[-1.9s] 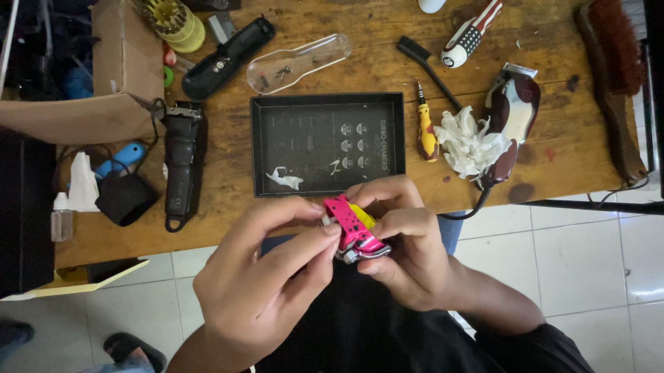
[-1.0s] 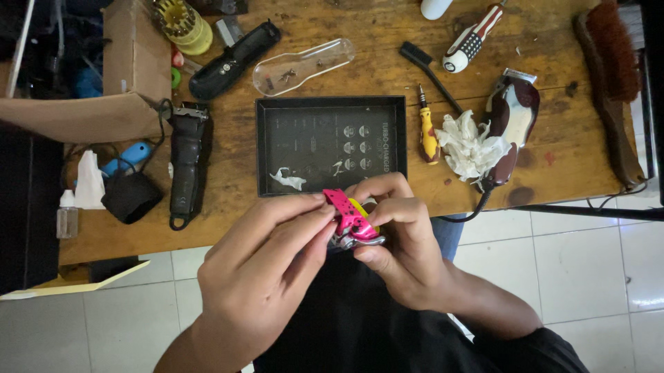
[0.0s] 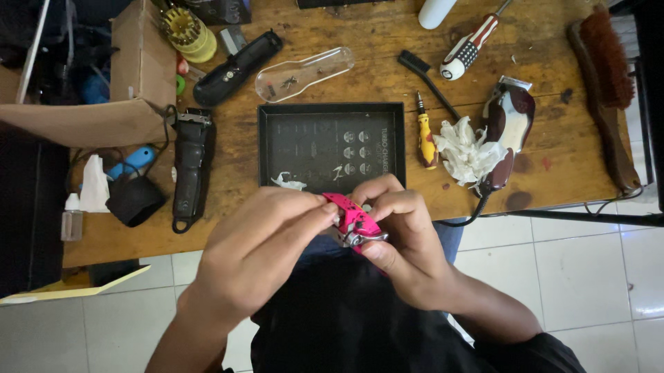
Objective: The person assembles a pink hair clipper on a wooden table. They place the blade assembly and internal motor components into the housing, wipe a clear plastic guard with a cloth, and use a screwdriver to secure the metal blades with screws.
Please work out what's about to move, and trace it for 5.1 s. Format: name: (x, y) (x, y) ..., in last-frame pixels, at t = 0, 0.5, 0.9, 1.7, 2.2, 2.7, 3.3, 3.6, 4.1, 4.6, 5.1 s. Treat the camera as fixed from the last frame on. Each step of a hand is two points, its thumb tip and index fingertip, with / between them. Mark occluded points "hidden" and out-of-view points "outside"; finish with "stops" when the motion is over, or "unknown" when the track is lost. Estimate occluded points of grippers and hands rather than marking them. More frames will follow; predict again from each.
pink hair clipper: (355, 221) (352, 222) (349, 220) (350, 226) (348, 230) (345, 232) (342, 230) (341, 232) (347, 252) (345, 251) (343, 249)
small white plastic drive piece: hidden hidden hidden (328, 216) hidden hidden (316, 221) (314, 225) (321, 245) stops
left hand: (322, 235)/(327, 206) (324, 241)/(330, 209) (317, 238)/(324, 204) (309, 246)/(317, 215) (314, 248)/(327, 221) (306, 247)/(318, 222) (302, 251)/(315, 223) (306, 253)/(317, 233) (308, 271)/(314, 239) (306, 273)/(310, 237) (307, 265)/(313, 233)
right hand: (365, 246)/(374, 215) (364, 247)/(370, 216) (361, 244)/(367, 213) (362, 249)/(367, 220) (362, 255)/(365, 224) (358, 260)/(362, 228) (355, 257)/(359, 226) (355, 263)/(359, 229) (366, 288)/(368, 248) (363, 286)/(363, 244) (359, 278)/(361, 242)

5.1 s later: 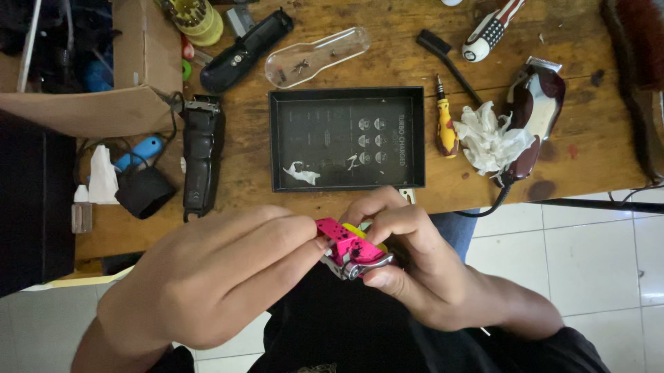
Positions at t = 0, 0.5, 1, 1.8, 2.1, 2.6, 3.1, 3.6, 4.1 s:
pink hair clipper: (352, 249) (360, 223) (357, 218) (357, 218) (351, 221) (357, 208) (370, 205) stops
small white plastic drive piece: (326, 247) (336, 223) (330, 209) (330, 207) (323, 210) (329, 194) (340, 201) (344, 200) (352, 203)
left hand: (314, 269)/(320, 236) (333, 235)/(329, 206) (332, 228)/(323, 205) (331, 231)/(330, 212) (328, 232)/(324, 211) (331, 221)/(324, 196) (342, 240)/(331, 223) (347, 227)/(335, 206) (333, 217)/(345, 191)
right hand: (369, 280)/(371, 242) (370, 258)/(382, 221) (357, 259)/(383, 222) (352, 258)/(383, 223) (349, 264)/(379, 226) (338, 251)/(381, 220) (346, 252)/(389, 223) (353, 251)/(401, 220) (356, 251)/(405, 213)

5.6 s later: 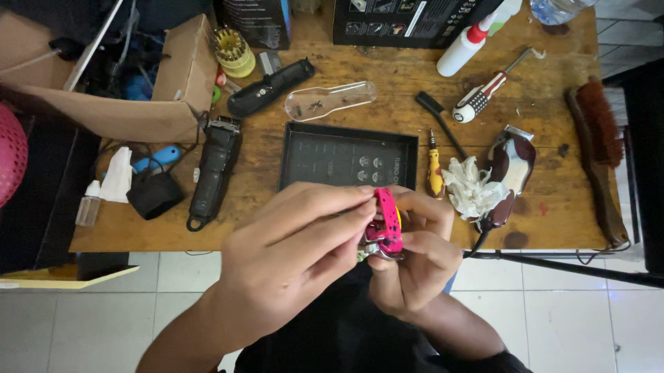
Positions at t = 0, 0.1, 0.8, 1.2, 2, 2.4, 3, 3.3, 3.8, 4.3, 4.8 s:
pink hair clipper: (386, 224) (386, 225) (396, 243) (401, 257) (403, 267) (408, 275) (411, 280) (410, 278) (406, 275) (395, 274) (394, 275)
small white plastic drive piece: (373, 208) (372, 211) (382, 231) (380, 247) (378, 258) (388, 272) (395, 279) (395, 278) (389, 274) (386, 272) (377, 277)
left hand: (360, 230)/(362, 210) (365, 233)/(361, 215) (373, 255)/(392, 247) (368, 275)/(394, 265) (369, 275)/(387, 273) (392, 280)/(395, 272) (395, 280)/(406, 278) (400, 279)/(401, 272) (392, 277)/(387, 263) (369, 290)/(386, 272) (370, 303)/(373, 286)
right hand: (370, 263)/(410, 232) (371, 267)/(411, 237) (380, 289)/(428, 256) (383, 303)/(440, 273) (390, 313)/(442, 281) (401, 319)/(449, 287) (405, 328)/(448, 291) (407, 325)/(446, 286) (399, 322)/(439, 281) (387, 320)/(426, 282) (391, 324)/(430, 284)

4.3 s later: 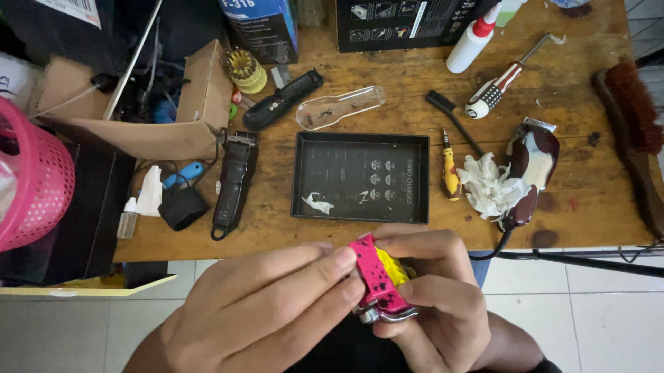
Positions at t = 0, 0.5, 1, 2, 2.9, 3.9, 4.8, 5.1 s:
pink hair clipper: (380, 278) (378, 278) (374, 281) (388, 247) (391, 256) (390, 282) (395, 287) (395, 289)
small white plastic drive piece: (356, 274) (349, 279) (346, 282) (362, 241) (365, 253) (364, 287) (369, 288) (370, 293)
left hand: (343, 292)/(352, 273) (345, 304)/(339, 287) (356, 295)/(352, 295) (367, 257)/(352, 240) (369, 272)/(329, 237) (365, 313)/(322, 280) (369, 315)/(320, 286) (371, 320)/(323, 292)
right hand: (374, 324)/(409, 285) (377, 327)/(412, 287) (367, 333)/(407, 291) (379, 289)/(416, 252) (384, 304)/(426, 265) (363, 321)/(414, 302) (368, 317)/(411, 302) (367, 326)/(411, 306)

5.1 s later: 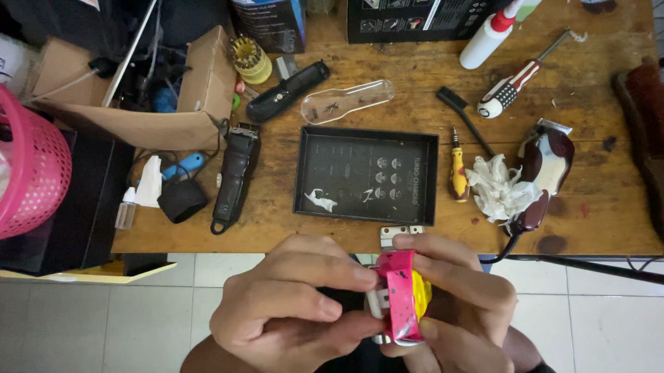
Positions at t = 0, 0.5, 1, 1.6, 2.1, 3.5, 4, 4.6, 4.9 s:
pink hair clipper: (403, 296) (402, 295) (388, 285) (390, 262) (391, 261) (392, 251) (397, 259) (394, 262) (384, 254)
small white plastic drive piece: (377, 300) (378, 300) (369, 289) (369, 249) (378, 233) (383, 211) (388, 235) (400, 237) (389, 227)
left hand: (377, 327)/(328, 300) (377, 328)/(347, 301) (384, 306)/(361, 282) (369, 258)/(375, 228) (368, 237)/(372, 220) (381, 215)/(377, 205) (377, 242)/(379, 224) (389, 264)/(366, 207) (404, 267)/(394, 208)
right hand: (372, 332)/(419, 314) (378, 330)/(419, 312) (383, 332)/(421, 295) (410, 291)/(416, 251) (418, 259)/(410, 233) (422, 233)/(410, 212) (429, 258)/(421, 233) (436, 259)/(422, 231) (426, 236)/(410, 220)

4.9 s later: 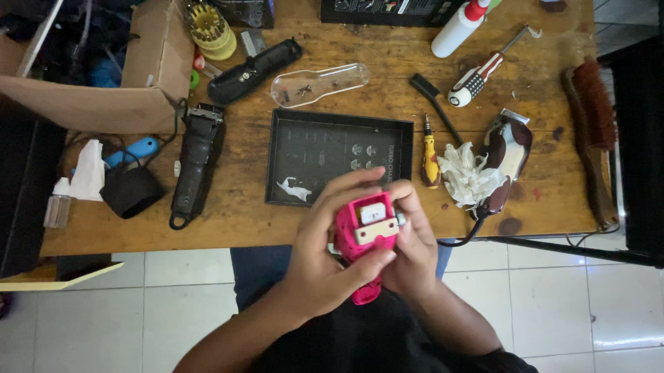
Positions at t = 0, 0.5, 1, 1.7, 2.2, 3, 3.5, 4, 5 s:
pink hair clipper: (366, 240) (295, 236) (254, 224) (271, 226) (303, 235) (353, 265) (360, 277) stops
small white plastic drive piece: (371, 212) (276, 193) (232, 179) (253, 186) (296, 194) (357, 230) hidden hidden hidden
small steel cutter blade: hidden (398, 228) (398, 228) (398, 228) (459, 249) (428, 221) (385, 242) (375, 245) (373, 248)
left hand: (393, 254)/(380, 194) (297, 217)/(300, 187) (264, 205)/(256, 174) (284, 214)/(277, 178) (321, 227)/(316, 189) (377, 258)/(368, 224) (383, 267)/(384, 232) (371, 252)/(388, 238) (363, 252)/(384, 245)
right hand: (406, 220)/(387, 204) (386, 194)/(385, 179) (396, 211)/(408, 180) (406, 249)/(406, 223) (427, 245)/(429, 238) (432, 231)/(428, 202) (410, 251)/(394, 231) (397, 258)/(378, 237) (387, 256)/(375, 232)

